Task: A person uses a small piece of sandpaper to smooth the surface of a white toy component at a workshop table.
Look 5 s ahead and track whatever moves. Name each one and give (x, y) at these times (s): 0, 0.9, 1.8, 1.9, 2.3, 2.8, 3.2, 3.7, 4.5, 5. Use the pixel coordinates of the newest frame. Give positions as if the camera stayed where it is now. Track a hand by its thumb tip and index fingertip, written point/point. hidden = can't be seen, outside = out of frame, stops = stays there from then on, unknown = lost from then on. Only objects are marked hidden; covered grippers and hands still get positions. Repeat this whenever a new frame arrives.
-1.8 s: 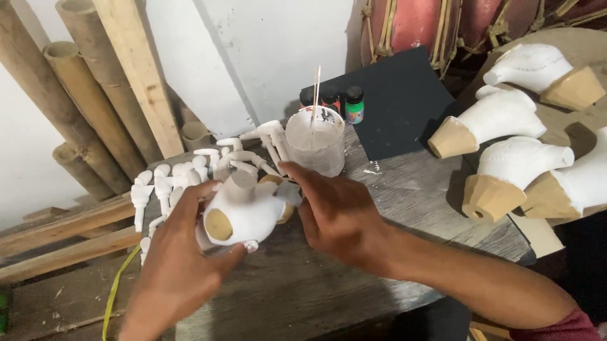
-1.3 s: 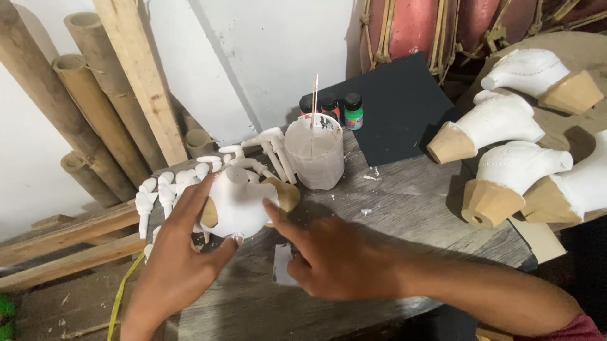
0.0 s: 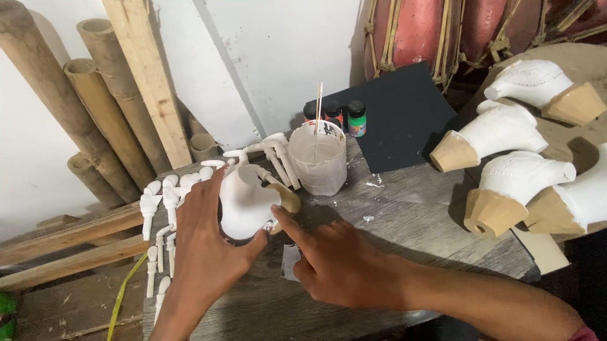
white wooden puppet torso: (250, 203) (249, 204) (253, 210) (255, 209) (250, 210) (238, 215) (246, 214) (256, 209) (258, 210) (251, 211)
small gray sandpaper piece: (293, 262) (292, 243) (303, 236) (305, 228) (306, 223) (309, 223) (322, 214) (317, 197) (275, 209) (281, 212)
left hand: (262, 230)/(228, 168) (259, 238)/(234, 173) (272, 240)/(238, 180) (270, 240)/(240, 180) (271, 235)/(237, 183) (247, 238)/(236, 182) (260, 243)/(240, 187) (272, 232)/(246, 185) (280, 233)/(242, 177) (272, 237)/(245, 183)
right hand: (299, 260)/(275, 208) (304, 241)/(273, 193) (312, 231)/(285, 207) (318, 229)/(292, 206) (315, 220)/(299, 209) (321, 220)/(301, 208) (333, 205)/(312, 198) (320, 193)/(318, 164) (281, 209)/(292, 195) (262, 221)/(266, 181)

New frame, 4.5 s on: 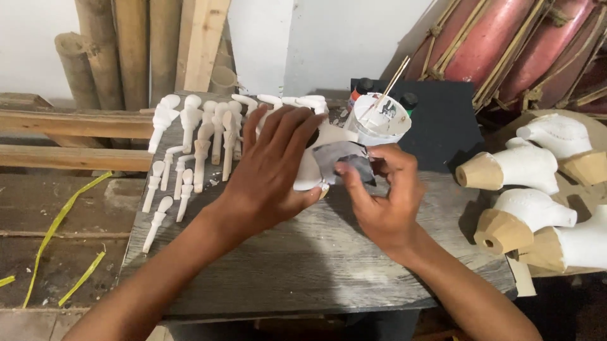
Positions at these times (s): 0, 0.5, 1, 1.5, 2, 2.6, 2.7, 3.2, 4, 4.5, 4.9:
white wooden puppet torso: (315, 159) (319, 156) (321, 157) (322, 159) (325, 159) stops
small gray sandpaper piece: (342, 163) (347, 168) (355, 180) (359, 174) (349, 180) (350, 185) (350, 184) (358, 179) (352, 183) (371, 162) (358, 171)
left hand: (321, 190)/(321, 119) (330, 189)/(325, 126) (328, 189)/(324, 126) (323, 192)/(327, 126) (325, 196)/(329, 127) (322, 192)/(329, 130) (332, 187)/(330, 129) (322, 192)/(326, 128) (324, 190)/(326, 128) (325, 190)/(329, 127) (324, 189)/(331, 128)
right hand: (345, 165)/(372, 154) (324, 170)/(341, 132) (342, 171)/(345, 128) (344, 165)/(359, 162) (332, 173)/(355, 170) (342, 176)/(369, 184) (337, 177)/(360, 180) (342, 171)/(366, 176) (333, 181)/(361, 184) (373, 151)/(391, 160) (352, 163)/(374, 175)

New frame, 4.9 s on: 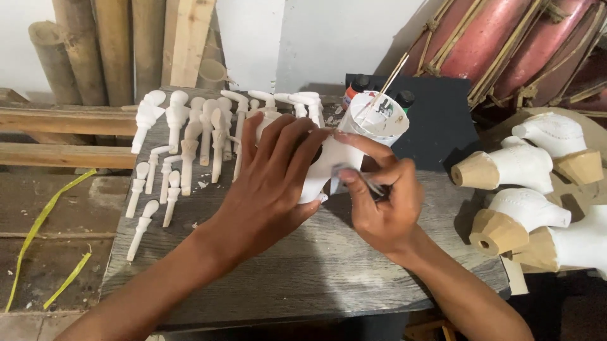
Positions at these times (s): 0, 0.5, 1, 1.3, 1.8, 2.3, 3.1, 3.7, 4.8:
small gray sandpaper piece: (355, 180) (352, 182) (351, 181) (357, 171) (362, 175) (370, 165) (408, 150) (393, 163) (394, 162)
left hand: (318, 195)/(326, 133) (319, 195)/(324, 135) (322, 195)/(325, 134) (322, 197)/(325, 132) (319, 198)/(325, 133) (321, 202)/(326, 132) (331, 186)/(319, 125) (320, 168)/(310, 118) (308, 213)/(333, 138)
right hand: (348, 171)/(372, 183) (342, 169)/(366, 181) (345, 164)/(365, 178) (360, 162)/(373, 175) (360, 166)/(378, 176) (374, 157)/(390, 169) (418, 135)/(429, 151) (391, 159)/(397, 151) (399, 159)/(399, 144)

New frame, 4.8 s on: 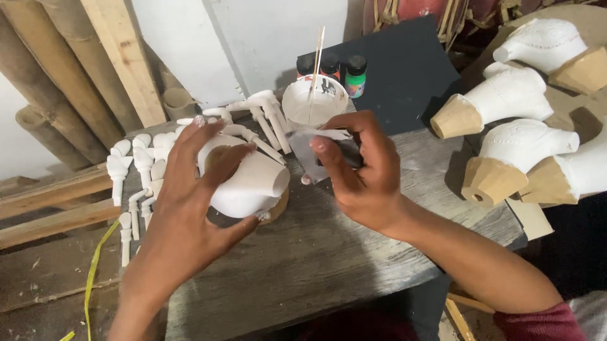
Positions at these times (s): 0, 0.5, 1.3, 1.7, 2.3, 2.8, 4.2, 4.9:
white wooden puppet torso: (247, 183) (241, 186) (249, 184) (260, 179) stops
small gray sandpaper piece: (321, 153) (321, 175) (292, 205) (291, 209) (296, 207) (297, 208) (300, 203) (291, 212)
left hand: (264, 225)/(252, 149) (260, 224)/(242, 152) (250, 224)/(254, 151) (259, 213)/(264, 146) (263, 216)/(260, 145) (256, 213)/(266, 136) (251, 223)/(267, 135) (266, 217)/(265, 140)
right hand: (321, 151)/(325, 132) (313, 174)/(313, 173) (274, 212)/(295, 199) (274, 213)/(292, 200) (276, 208)/(296, 198) (274, 209)/(296, 197) (278, 201)/(304, 193) (270, 209)/(301, 199)

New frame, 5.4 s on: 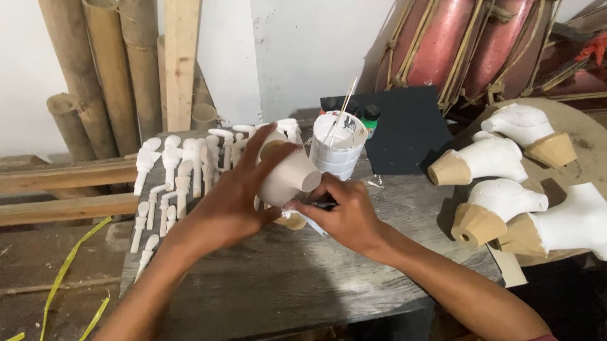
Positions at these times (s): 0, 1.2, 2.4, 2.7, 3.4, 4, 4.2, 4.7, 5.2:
small gray sandpaper piece: (311, 214) (319, 197) (309, 208) (305, 212) (311, 198) (307, 194) (310, 199) (323, 194) (316, 197)
right hand: (293, 211)/(314, 200) (304, 207)/(323, 190) (294, 200)/(315, 194) (285, 207)/(316, 204) (291, 200)/(315, 190) (292, 209)/(321, 191) (294, 209)/(326, 197) (313, 187)/(340, 194) (302, 196)/(330, 202)

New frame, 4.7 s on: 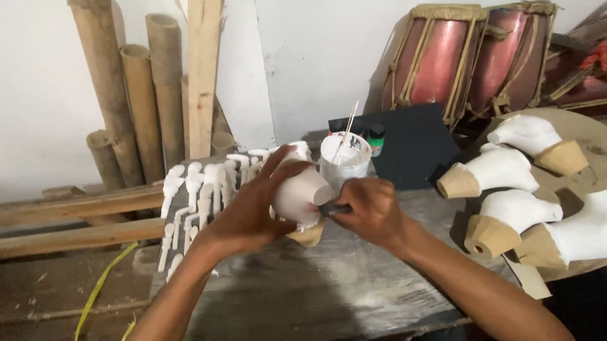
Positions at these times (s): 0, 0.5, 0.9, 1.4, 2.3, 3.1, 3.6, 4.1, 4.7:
right hand: (323, 202)/(349, 208) (313, 211)/(340, 215) (307, 210)/(341, 217) (327, 204)/(340, 212) (332, 201)/(344, 210) (312, 219)/(346, 207) (315, 217)/(338, 207) (312, 219)/(339, 206) (310, 215)/(347, 205)

